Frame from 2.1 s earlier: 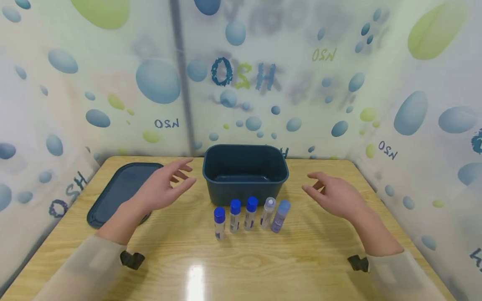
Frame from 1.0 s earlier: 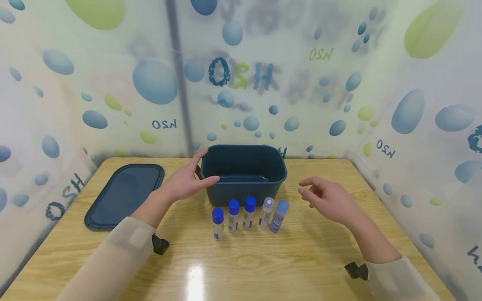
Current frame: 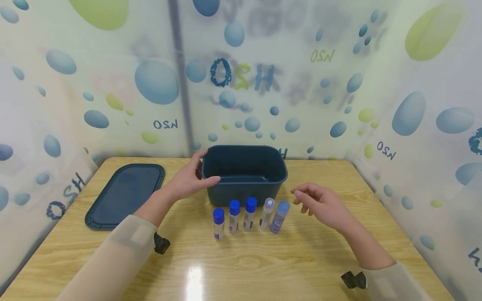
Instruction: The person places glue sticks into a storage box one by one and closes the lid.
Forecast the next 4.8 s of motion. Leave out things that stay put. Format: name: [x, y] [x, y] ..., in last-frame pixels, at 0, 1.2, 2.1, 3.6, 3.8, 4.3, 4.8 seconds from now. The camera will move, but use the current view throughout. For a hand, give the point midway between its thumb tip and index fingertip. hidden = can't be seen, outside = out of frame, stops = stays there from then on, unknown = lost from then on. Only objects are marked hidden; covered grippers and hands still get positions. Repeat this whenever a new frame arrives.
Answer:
purple glue stick with light blue cap: [279, 217] [279, 217] [279, 218] [293, 175] [287, 164] [269, 155] [251, 158]
right hand: [290, 195] [279, 208] [279, 210] [294, 162] [288, 150] [267, 142] [247, 146]

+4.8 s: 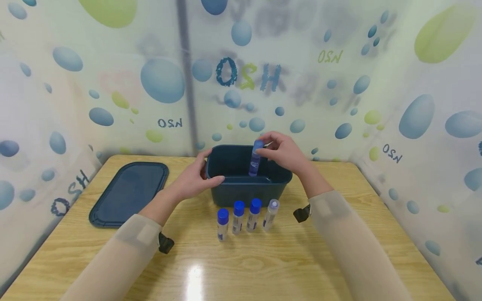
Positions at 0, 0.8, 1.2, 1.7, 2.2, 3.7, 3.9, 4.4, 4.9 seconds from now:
purple glue stick with light blue cap: [255, 159] [240, 163] [238, 166] [235, 168] stops
right hand: [252, 146] [237, 152] [234, 157] [231, 160] [229, 158] [229, 154] [229, 153] [231, 149] [235, 140]

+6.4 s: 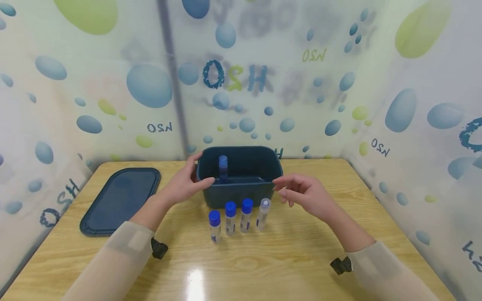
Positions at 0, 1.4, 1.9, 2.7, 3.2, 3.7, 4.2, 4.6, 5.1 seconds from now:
white glue stick with clear cap: [263, 214] [263, 215] [263, 216] [269, 220] [271, 215] [270, 190] [264, 162] [259, 156] [247, 159]
right hand: [274, 188] [260, 206] [261, 208] [267, 211] [270, 205] [270, 179] [264, 150] [256, 144] [243, 146]

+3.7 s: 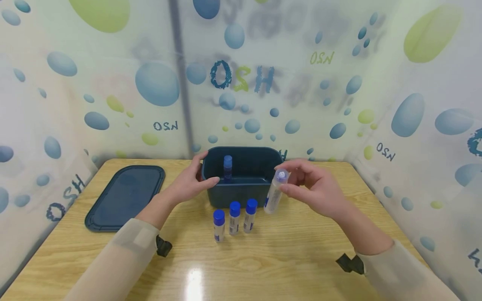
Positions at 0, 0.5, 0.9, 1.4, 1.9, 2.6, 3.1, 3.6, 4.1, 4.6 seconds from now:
white glue stick with clear cap: [276, 191] [270, 163] [264, 157] [252, 159] [246, 159] [243, 164] [242, 167] stops
right hand: [276, 180] [270, 150] [262, 145] [248, 147] [242, 146] [238, 151] [237, 158] stops

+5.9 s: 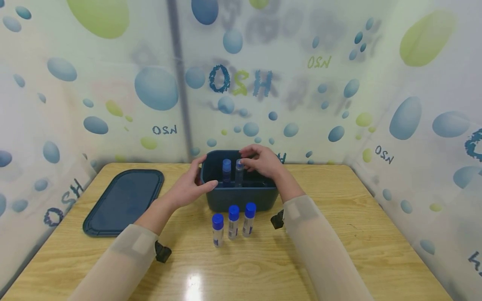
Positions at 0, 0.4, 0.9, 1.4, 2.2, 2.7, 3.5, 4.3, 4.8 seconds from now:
right hand: [236, 157] [237, 156] [237, 154] [240, 147] [256, 166] [264, 196] [252, 208] [245, 210] [245, 211]

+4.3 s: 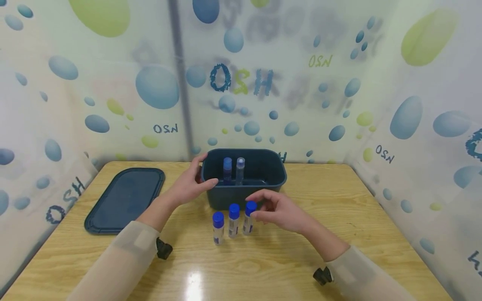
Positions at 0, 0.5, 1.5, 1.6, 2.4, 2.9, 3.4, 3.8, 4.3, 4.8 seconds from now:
white glue stick with dark blue cap: [249, 218] [249, 218] [261, 212] [262, 210] [269, 181] [268, 163] [265, 160] [261, 163] [257, 162] [256, 166]
right hand: [245, 209] [245, 209] [258, 201] [260, 200] [269, 169] [268, 148] [263, 147] [257, 149] [253, 149] [250, 156]

